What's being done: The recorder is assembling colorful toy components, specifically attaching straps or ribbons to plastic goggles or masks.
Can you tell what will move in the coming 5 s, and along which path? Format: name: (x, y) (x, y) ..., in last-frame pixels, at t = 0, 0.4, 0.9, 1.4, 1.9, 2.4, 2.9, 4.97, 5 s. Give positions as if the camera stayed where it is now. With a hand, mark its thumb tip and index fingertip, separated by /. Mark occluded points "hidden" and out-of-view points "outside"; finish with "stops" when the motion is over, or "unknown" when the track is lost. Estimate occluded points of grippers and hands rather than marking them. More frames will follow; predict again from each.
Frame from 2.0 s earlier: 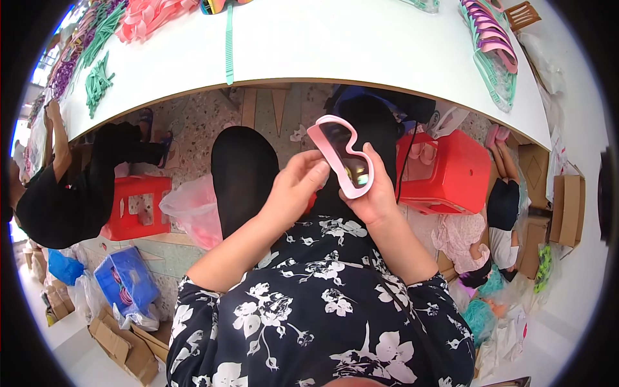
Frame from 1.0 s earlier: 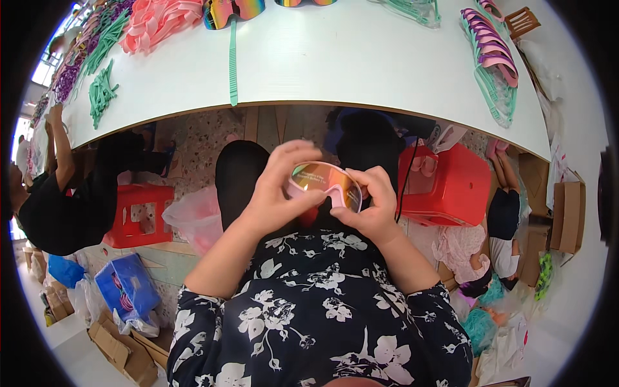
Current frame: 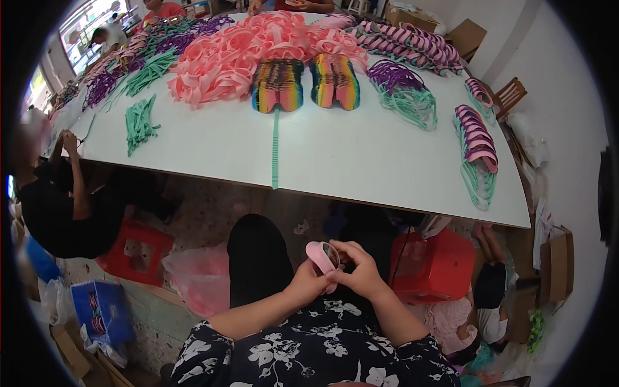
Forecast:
pink goggle seal with mirrored lens: (324, 260) (315, 255) (306, 250) (310, 251) (338, 265) (344, 272) (336, 250) (356, 273) (356, 273)
purple goggle frame with green strap: hidden hidden (393, 83) (467, 117) (347, 268) (350, 274) (341, 250) (359, 272) (359, 272)
left hand: (338, 271)/(335, 261) (326, 269)/(327, 263) (321, 257)/(321, 253) (324, 263)/(326, 253) (350, 280)/(356, 268) (355, 289)/(360, 278) (346, 261)/(350, 251) (365, 269)/(360, 249) (365, 269)/(360, 249)
right hand: (329, 272)/(334, 245) (330, 262)/(328, 237) (397, 80)/(394, 80) (483, 114)/(477, 114) (373, 279)/(373, 265) (369, 279)/(370, 268) (350, 274)/(344, 267) (369, 257)/(374, 244) (368, 261)/(375, 249)

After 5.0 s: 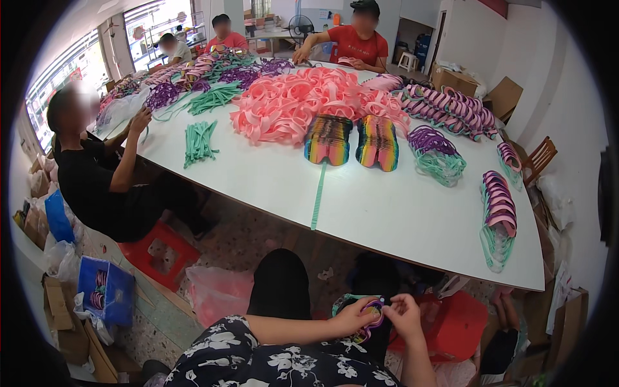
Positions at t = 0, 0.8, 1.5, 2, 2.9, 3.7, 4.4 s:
pink goggle seal with mirrored lens: (368, 318) (370, 318) (384, 315) (386, 318) (377, 319) stops
purple goggle frame with green strap: (371, 318) (372, 318) (386, 316) (388, 318) (378, 319) stops
left hand: (378, 315)/(377, 298) (376, 316)/(379, 298) (389, 320)/(393, 303) (390, 323)/(396, 303) (378, 308)/(378, 302) (372, 304)/(373, 301) (373, 304)/(373, 301)
right hand: (382, 309)/(390, 299) (380, 319)/(386, 314) (393, 318)/(394, 310) (396, 318)/(398, 313) (388, 310)/(390, 307) stops

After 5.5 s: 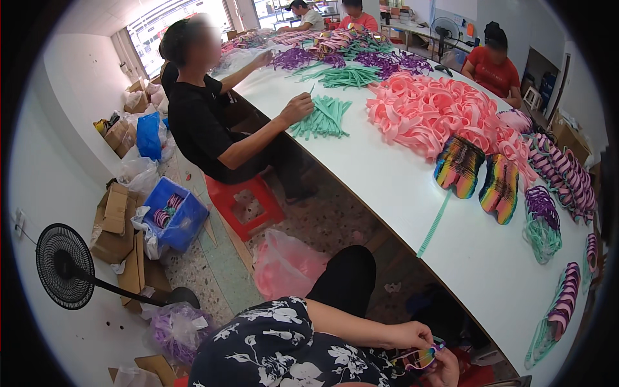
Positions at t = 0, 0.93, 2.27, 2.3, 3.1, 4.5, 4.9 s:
pink goggle seal with mirrored lens: (421, 358) (419, 343) (410, 362) (412, 361) (417, 331) (408, 363) (401, 363)
purple goggle frame with green strap: (422, 358) (420, 342) (410, 362) (412, 361) (417, 331) (408, 363) (402, 362)
left hand: (430, 347)/(429, 347) (411, 352)/(409, 347) (415, 356)/(416, 349) (417, 355)/(419, 348) (412, 313)/(411, 308) (425, 350)/(419, 347) (416, 355)/(412, 354)
right hand: (437, 349)/(435, 351) (416, 354)/(429, 351) (420, 371)/(429, 346) (421, 371)/(431, 346) (404, 343)/(433, 333) (427, 356)/(427, 354) (417, 359)/(413, 354)

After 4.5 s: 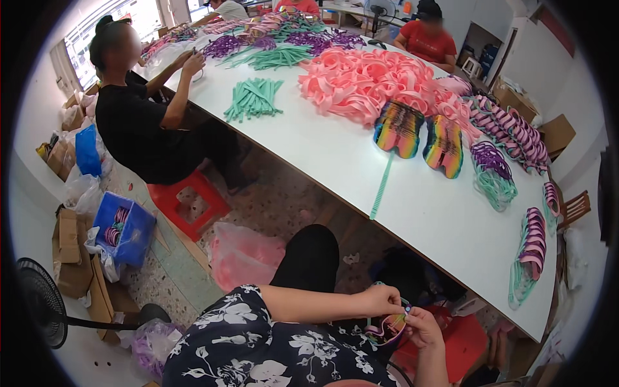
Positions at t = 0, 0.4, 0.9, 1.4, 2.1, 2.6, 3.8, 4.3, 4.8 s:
pink goggle seal with mirrored lens: (390, 328) (383, 329) (390, 330) (395, 322) (390, 319) (385, 319) (382, 327) (379, 317) (377, 320)
purple goggle frame with green strap: (390, 328) (383, 328) (390, 329) (395, 322) (390, 318) (386, 317) (381, 328) (379, 317) (377, 320)
left hand: (402, 311)/(396, 310) (395, 318)/(391, 318) (401, 318)/(396, 315) (399, 309)/(389, 305) (388, 308)/(380, 306) (382, 313)/(378, 309) (377, 321)/(400, 303) (375, 314)/(376, 302) (372, 323)/(376, 310)
right hand: (407, 317)/(406, 315) (397, 322)/(392, 318) (402, 322)/(402, 316) (398, 319)/(409, 310) (390, 313)/(403, 300) (385, 321)/(398, 307) (382, 317)/(388, 309) (379, 332)/(389, 326) (377, 334)/(388, 325)

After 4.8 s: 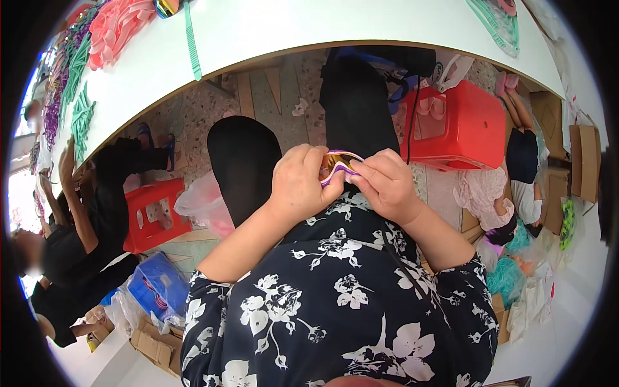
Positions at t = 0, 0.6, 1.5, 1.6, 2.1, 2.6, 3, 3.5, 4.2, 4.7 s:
pink goggle seal with mirrored lens: (339, 166) (343, 179) (342, 187) (341, 186) (345, 185) (347, 189) (345, 190) (347, 185) (348, 178) (342, 182)
purple goggle frame with green strap: (339, 166) (343, 178) (342, 186) (341, 185) (345, 184) (347, 188) (345, 190) (347, 185) (348, 178) (342, 182)
left hand: (338, 172)/(327, 155) (336, 195)/(329, 168) (333, 208)/(322, 174) (332, 211)/(322, 179) (330, 209)/(324, 189) (331, 215)/(324, 191) (339, 215)/(332, 169) (343, 193)/(337, 169) (337, 173)/(336, 162) (337, 202)/(333, 159)
right hand: (354, 182)/(354, 164) (356, 190)/(359, 171) (356, 199)/(359, 173) (356, 199)/(358, 174) (359, 200)/(358, 176) (360, 204)/(358, 175) (361, 204)/(360, 170) (353, 202)/(352, 169) (346, 193)/(346, 165) (353, 201)/(350, 164)

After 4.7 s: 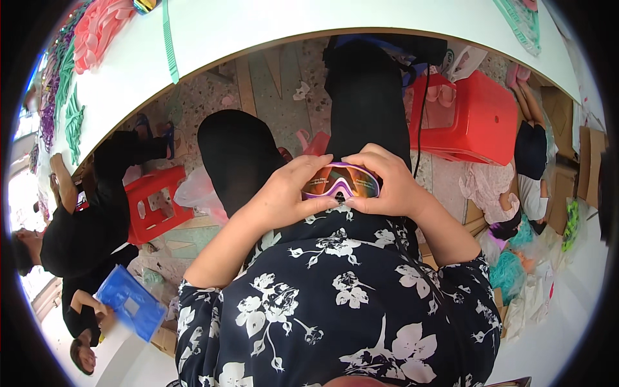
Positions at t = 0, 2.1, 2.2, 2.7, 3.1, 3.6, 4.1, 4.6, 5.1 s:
pink goggle seal with mirrored lens: (340, 183) (340, 188) (339, 187) (340, 177) (339, 168) (338, 161) (318, 157) (285, 160) (316, 200)
purple goggle frame with green strap: (340, 183) (340, 188) (339, 187) (340, 177) (339, 168) (338, 161) (318, 157) (284, 165) (313, 208)
left hand: (334, 204)/(331, 157) (330, 217)/(329, 163) (329, 215)/(326, 161) (333, 196)/(326, 155) (334, 177)/(327, 146) (334, 178)/(314, 130) (310, 177)/(291, 133) (265, 173)/(256, 135) (283, 193)/(289, 161)
right hand: (352, 203)/(350, 163) (360, 212)/(357, 158) (358, 209)/(354, 157) (347, 190)/(351, 155) (340, 174)/(349, 147) (344, 171)/(356, 139) (330, 180)/(340, 132) (313, 160)/(304, 121) (308, 141)/(288, 126)

